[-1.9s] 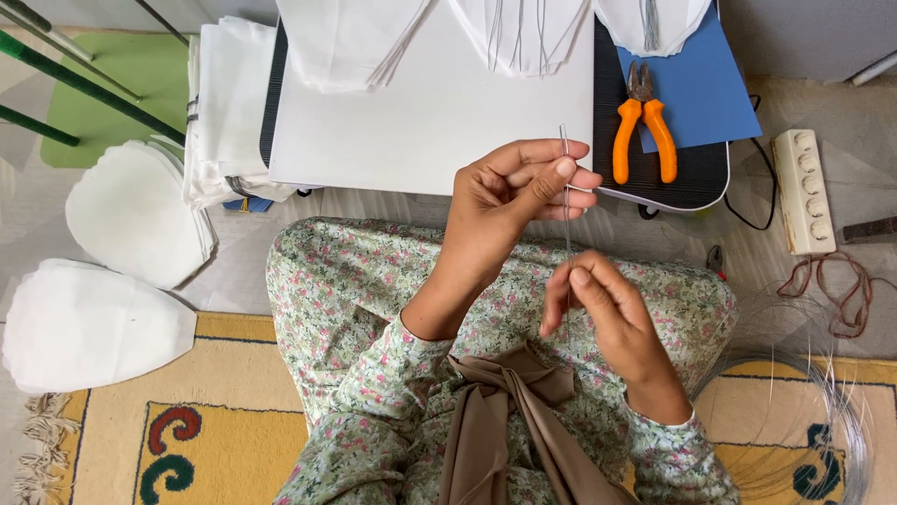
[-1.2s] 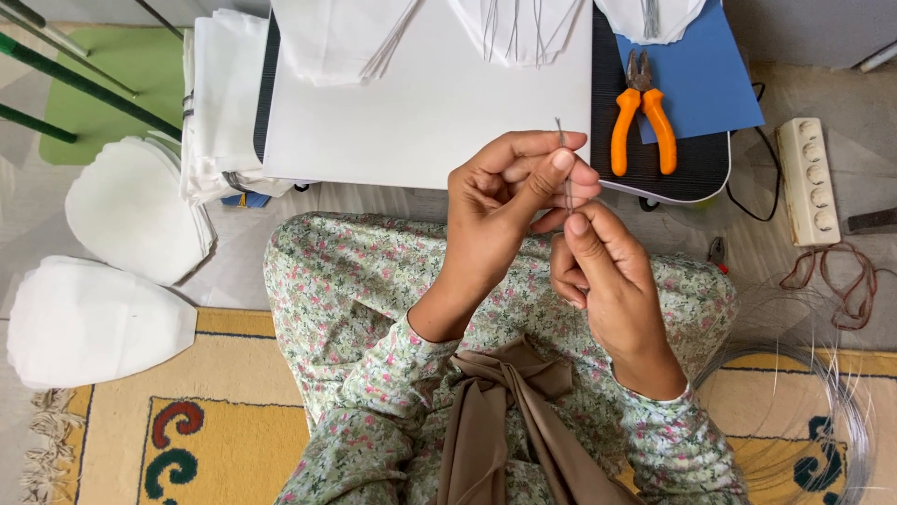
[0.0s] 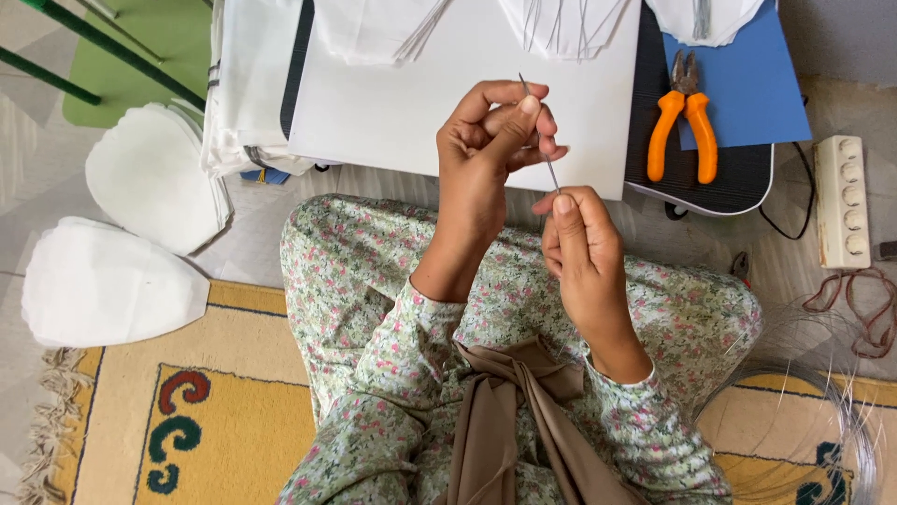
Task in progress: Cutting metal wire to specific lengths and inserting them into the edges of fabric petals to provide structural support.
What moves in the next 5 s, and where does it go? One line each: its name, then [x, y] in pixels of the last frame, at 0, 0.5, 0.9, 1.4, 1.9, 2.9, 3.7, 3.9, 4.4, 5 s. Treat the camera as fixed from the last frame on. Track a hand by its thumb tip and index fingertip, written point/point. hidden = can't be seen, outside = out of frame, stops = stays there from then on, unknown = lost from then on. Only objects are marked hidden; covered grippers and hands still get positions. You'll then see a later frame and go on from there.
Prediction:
thin metal wire strands: [548, 161] [549, 154] [560, 163] [575, 191] [552, 175] [585, 149] [578, 150] [590, 140] [653, 126] [630, 157]
left hand: [534, 103]/[540, 98] [532, 91]/[539, 85] [548, 106]/[562, 93] [570, 124]/[588, 119] [542, 106]/[547, 114] [593, 108]/[593, 103] [569, 65]/[551, 75] [587, 52]/[585, 53] [662, 63]/[678, 23] [657, 111]/[674, 81]
right hand: [562, 201]/[537, 217] [562, 205]/[542, 220] [580, 223]/[550, 228] [589, 253]/[556, 252] [575, 240]/[549, 255] [583, 169]/[561, 133] [589, 201]/[560, 208] [600, 207]/[570, 214] [646, 215]/[609, 218] [630, 243]/[596, 246]

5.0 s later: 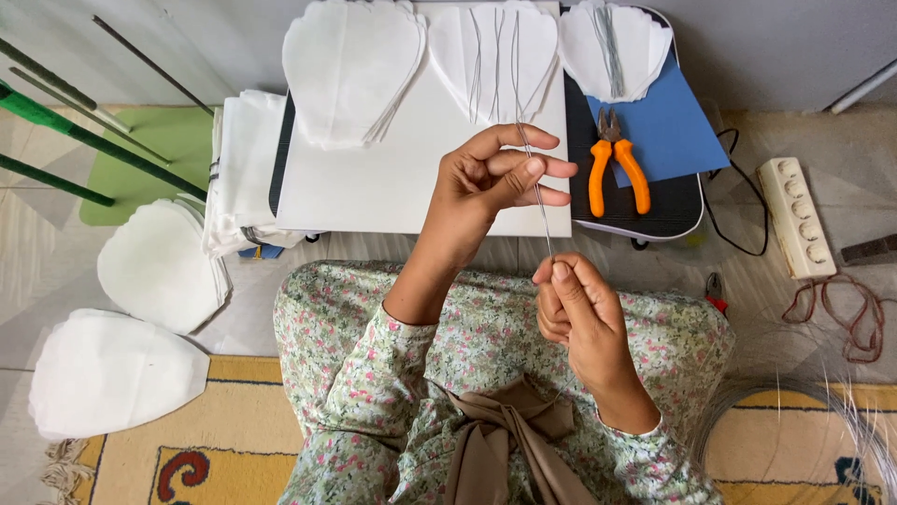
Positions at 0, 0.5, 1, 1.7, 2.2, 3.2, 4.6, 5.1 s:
thin metal wire strands: [540, 201] [540, 204] [523, 208] [480, 185] [473, 186] [451, 197] [477, 190] [488, 182]
left hand: [543, 164]/[553, 141] [538, 163]/[554, 133] [508, 146]/[528, 129] [435, 123]/[454, 117] [417, 124]/[434, 115] [406, 133]/[417, 132] [433, 134]/[450, 123] [522, 229]/[535, 227]
right hand: [561, 271]/[535, 277] [557, 269]/[532, 276] [540, 255]/[522, 272] [524, 238]/[517, 235] [516, 229]/[506, 231] [495, 253]/[488, 247] [520, 259]/[503, 262] [539, 255]/[523, 265]

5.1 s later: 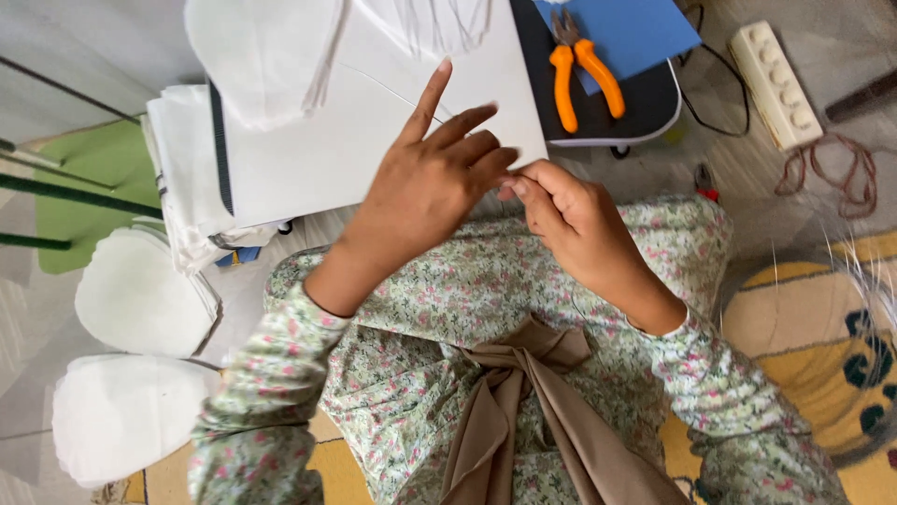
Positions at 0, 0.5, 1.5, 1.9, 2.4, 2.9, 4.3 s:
thin metal wire strands: [446, 118] [446, 158] [446, 167] [432, 150] [441, 157] [479, 159] [566, 100]
left hand: [496, 162]/[509, 157] [453, 168]/[490, 169] [438, 182]/[489, 187] [437, 175]/[478, 176] [477, 167]/[497, 170] [513, 172]/[521, 186] [584, 112]/[602, 119]
right hand: [521, 186]/[506, 201] [550, 227]/[530, 221] [538, 236]/[525, 212] [519, 206]/[517, 197] [539, 175]/[537, 179] [596, 264]/[577, 240] [749, 270]/[749, 245]

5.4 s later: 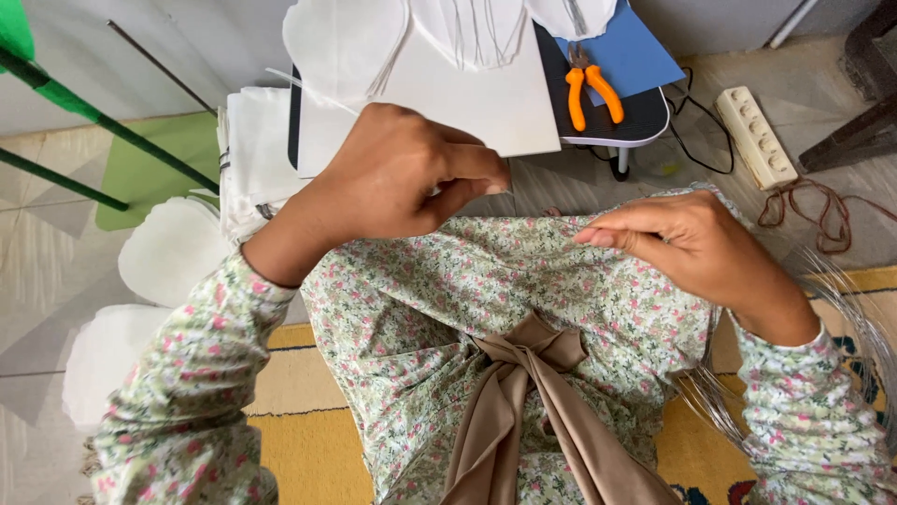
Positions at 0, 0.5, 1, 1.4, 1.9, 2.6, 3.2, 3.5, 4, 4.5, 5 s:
thin metal wire strands: [455, 161] [483, 116] [496, 79] [489, 70] [500, 53] [492, 61] [494, 70] [490, 80] [491, 100] [503, 84] [514, 109]
orange-handled pliers: [586, 81] [586, 81] [585, 74] [638, 56] [584, 199] [571, 191] [563, 166] [571, 157] [572, 168] [580, 150] [571, 170]
left hand: [481, 174]/[498, 188] [496, 119]/[491, 122] [497, 81]/[508, 85] [508, 73]/[512, 84] [527, 60]/[531, 71] [522, 61]/[523, 69] [535, 68]/[541, 72] [528, 82]/[544, 82] [555, 88]/[563, 82] [563, 89]/[572, 81] [562, 111]/[563, 109]
right hand: [607, 242]/[581, 228] [566, 167]/[547, 169] [561, 96]/[606, 92] [631, 68]/[623, 61] [577, 211]/[562, 192] [559, 207]/[559, 190] [550, 179]/[551, 165] [560, 170]/[560, 153] [553, 180]/[560, 165] [560, 150]/[571, 134] [559, 151]/[574, 136]

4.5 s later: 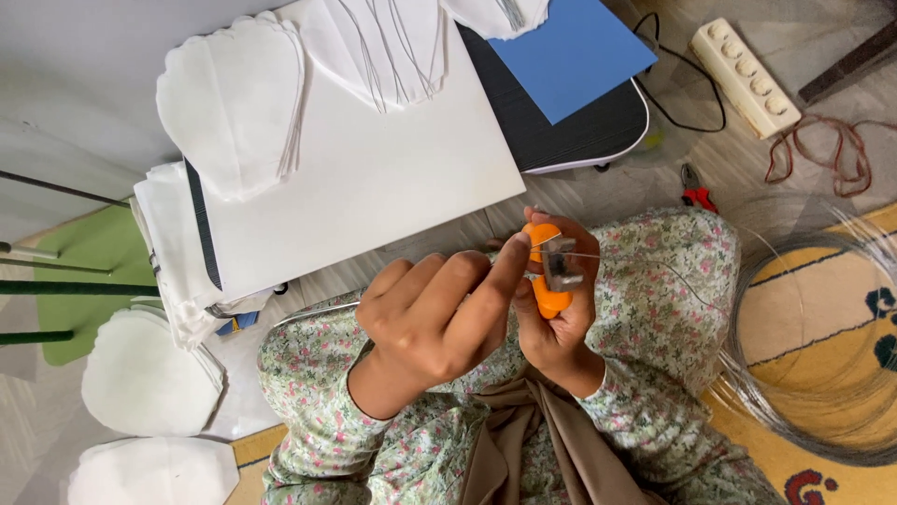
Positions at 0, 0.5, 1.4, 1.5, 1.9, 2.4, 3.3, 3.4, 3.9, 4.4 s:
thin metal wire strands: [413, 281] [440, 310] [422, 302] [423, 294] [425, 282] [428, 293] [404, 276] [405, 279] [408, 292] [410, 284]
orange-handled pliers: [551, 265] [554, 291] [548, 263] [547, 254] [543, 238] [559, 244] [526, 223] [527, 231] [531, 240] [525, 222]
left hand: [505, 272]/[517, 241] [513, 288]/[514, 292] [547, 302]/[553, 247] [525, 310]/[552, 236] [532, 261]/[538, 217] [535, 269]/[536, 247] [484, 249]/[489, 245] [489, 247]/[494, 247] [489, 267]/[508, 254] [490, 239]/[497, 229]
right hand: [523, 286]/[534, 251] [523, 275]/[539, 253] [530, 266]/[506, 235] [523, 266]/[500, 235] [520, 266]/[502, 234] [538, 242]/[534, 204] [513, 213]/[520, 201] [509, 225]/[512, 208] [501, 236]/[506, 219] [520, 225]/[487, 208]

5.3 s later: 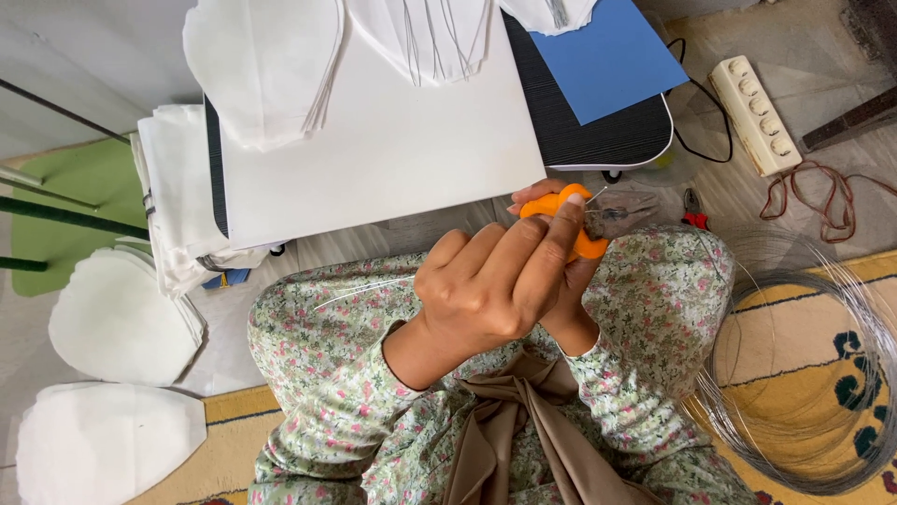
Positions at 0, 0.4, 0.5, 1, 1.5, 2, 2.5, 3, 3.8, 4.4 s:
thin metal wire strands: [462, 260] [461, 254] [461, 250] [463, 250] [430, 220] [448, 219] [437, 225] [430, 231] [507, 225] [531, 216]
orange-handled pliers: [583, 222] [570, 217] [572, 217] [571, 221] [524, 196] [557, 245] [680, 158] [583, 102] [568, 109] [568, 109]
left hand: [545, 233]/[560, 219] [543, 223]/[558, 208] [538, 221]/[553, 210] [536, 219]/[547, 210] [490, 178]/[503, 167] [513, 191]/[522, 190] [498, 197]/[506, 192] [501, 203]/[508, 196] [582, 196]/[592, 183] [529, 213]/[530, 203]
right hand: [589, 222]/[536, 208] [576, 200]/[547, 195] [566, 202]/[545, 203] [524, 200]/[530, 208] [508, 194]/[514, 204] [534, 253]/[527, 253] [653, 179]/[629, 167] [577, 99]/[589, 96] [611, 181]/[612, 172] [663, 161]/[650, 162]

